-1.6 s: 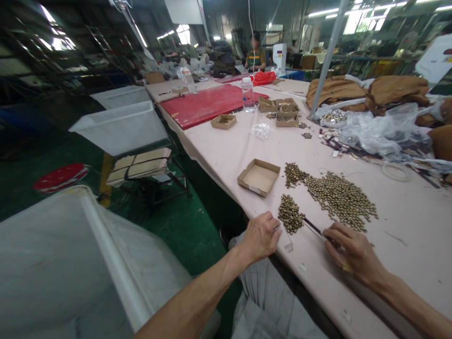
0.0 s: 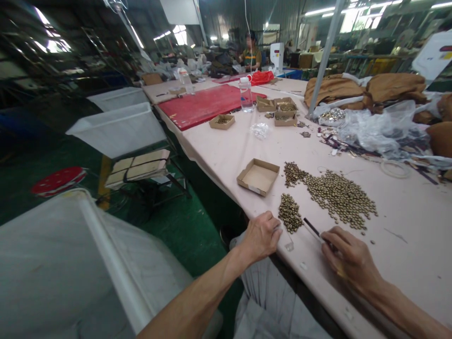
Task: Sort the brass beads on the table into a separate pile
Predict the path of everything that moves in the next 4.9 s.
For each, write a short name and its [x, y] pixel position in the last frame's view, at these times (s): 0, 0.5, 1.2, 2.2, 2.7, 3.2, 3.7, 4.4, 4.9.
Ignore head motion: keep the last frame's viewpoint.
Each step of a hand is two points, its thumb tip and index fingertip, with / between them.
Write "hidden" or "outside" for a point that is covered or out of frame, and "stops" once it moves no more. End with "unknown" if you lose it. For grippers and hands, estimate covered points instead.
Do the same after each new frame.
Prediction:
thin black hand tool: [316, 232] [312, 228] [311, 231] [319, 219] [309, 238] [317, 236] [319, 232] [313, 233] [311, 233]
right hand: [326, 244]/[321, 237] [321, 239]/[317, 235] [320, 243]/[315, 239] [326, 228]/[322, 225] [319, 249]/[313, 244] [327, 249]/[322, 243] [329, 245]/[324, 239] [323, 241]/[318, 236] [319, 242]/[313, 237]

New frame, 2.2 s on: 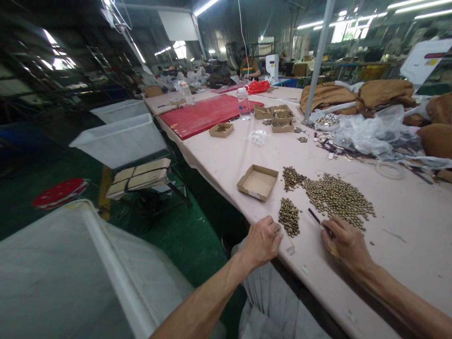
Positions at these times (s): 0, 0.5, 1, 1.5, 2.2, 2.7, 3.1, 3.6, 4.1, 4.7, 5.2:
thin black hand tool: [319, 221] [309, 241] [317, 239] [319, 235] [313, 235] [310, 236] [311, 230] [310, 224] [309, 218] [302, 247] [311, 243]
right hand: [325, 230]/[321, 227] [319, 251]/[313, 247] [327, 251]/[322, 245] [329, 248]/[324, 242] [323, 243]/[317, 238] [319, 244]/[313, 240] [321, 241]/[316, 237] [319, 234]/[315, 232] [317, 227]/[314, 226] [313, 260]/[307, 255] [321, 256]/[315, 250]

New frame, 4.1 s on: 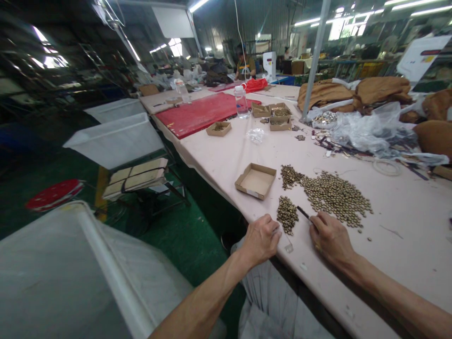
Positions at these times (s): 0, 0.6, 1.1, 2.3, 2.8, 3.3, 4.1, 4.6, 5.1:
thin black hand tool: [307, 217] [301, 245] [310, 241] [310, 237] [311, 234] [315, 232] [309, 229] [307, 232] [309, 225]
right hand: [316, 224]/[313, 224] [312, 258]/[306, 253] [319, 254]/[314, 248] [319, 249]/[315, 245] [320, 246]/[315, 241] [322, 243]/[319, 239] [315, 238]/[311, 235] [315, 242]/[311, 239] [316, 235]/[313, 234]

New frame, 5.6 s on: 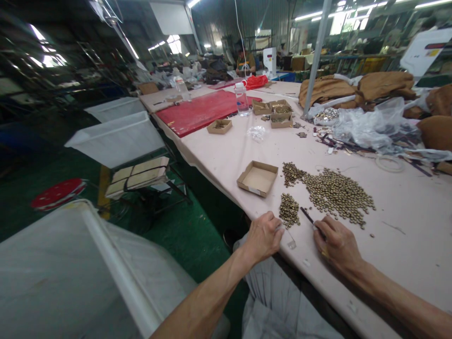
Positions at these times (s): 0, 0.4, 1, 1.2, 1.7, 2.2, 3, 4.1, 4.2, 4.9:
thin black hand tool: [311, 220] [310, 220] [309, 213] [313, 211] [309, 237] [308, 233] [311, 220] [311, 220] [313, 223] [309, 211]
right hand: [318, 230]/[315, 229] [316, 228]/[313, 226] [316, 221]/[313, 219] [320, 217]/[317, 215] [319, 249]/[314, 243] [317, 242]/[312, 237] [317, 228]/[314, 227] [318, 229]/[315, 226] [320, 232]/[317, 229] [319, 221]/[315, 217]

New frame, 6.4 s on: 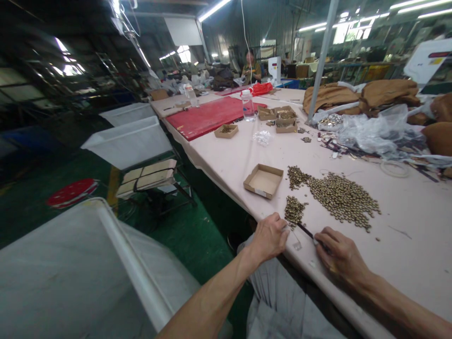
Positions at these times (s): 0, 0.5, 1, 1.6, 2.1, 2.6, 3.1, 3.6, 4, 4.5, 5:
thin black hand tool: [311, 235] [313, 226] [313, 218] [311, 210] [312, 200] [314, 207] [309, 214] [309, 211] [310, 208] [311, 205] [313, 197]
right hand: [320, 244]/[314, 240] [321, 234]/[317, 231] [321, 226]/[317, 223] [318, 217]/[314, 215] [317, 205]/[316, 205] [321, 212]/[317, 210] [315, 221]/[312, 220] [315, 218]/[312, 216] [314, 216]/[311, 213] [316, 210]/[313, 208] [318, 203]/[317, 204]

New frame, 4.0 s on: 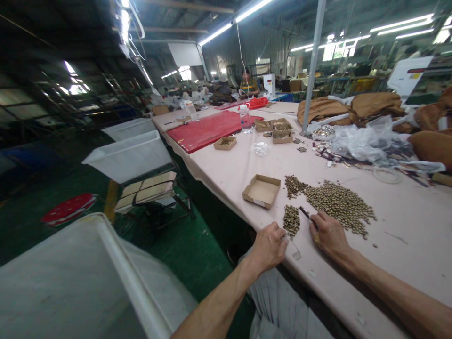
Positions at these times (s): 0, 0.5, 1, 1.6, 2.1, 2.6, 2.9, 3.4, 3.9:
thin black hand tool: [309, 217] [310, 213] [312, 206] [307, 222] [305, 218] [303, 217] [302, 214] [302, 212] [304, 208]
right hand: [314, 224]/[311, 222] [315, 218]/[312, 216] [317, 212]/[316, 213] [313, 228]/[309, 227] [310, 224]/[307, 223] [306, 221]/[304, 220] [307, 219]/[304, 218] [306, 217]/[304, 216] [310, 212]/[307, 212]

